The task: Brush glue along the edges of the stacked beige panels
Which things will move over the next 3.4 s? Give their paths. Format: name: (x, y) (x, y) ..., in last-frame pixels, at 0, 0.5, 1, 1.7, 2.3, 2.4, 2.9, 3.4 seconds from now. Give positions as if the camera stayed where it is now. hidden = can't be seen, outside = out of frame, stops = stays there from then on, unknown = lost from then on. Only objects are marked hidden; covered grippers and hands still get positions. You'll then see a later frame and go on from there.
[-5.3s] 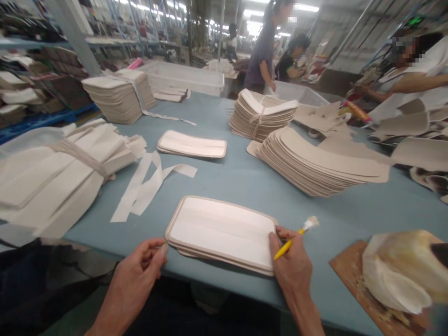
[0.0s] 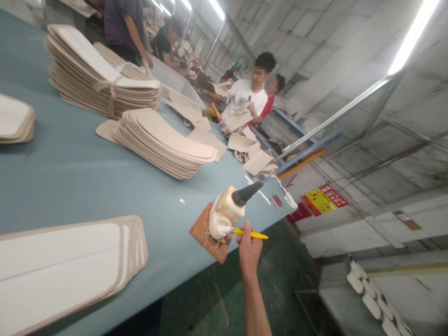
yellow-handled glue brush: hidden (256, 240) (182, 239) outside outside outside (32, 265) (134, 244)

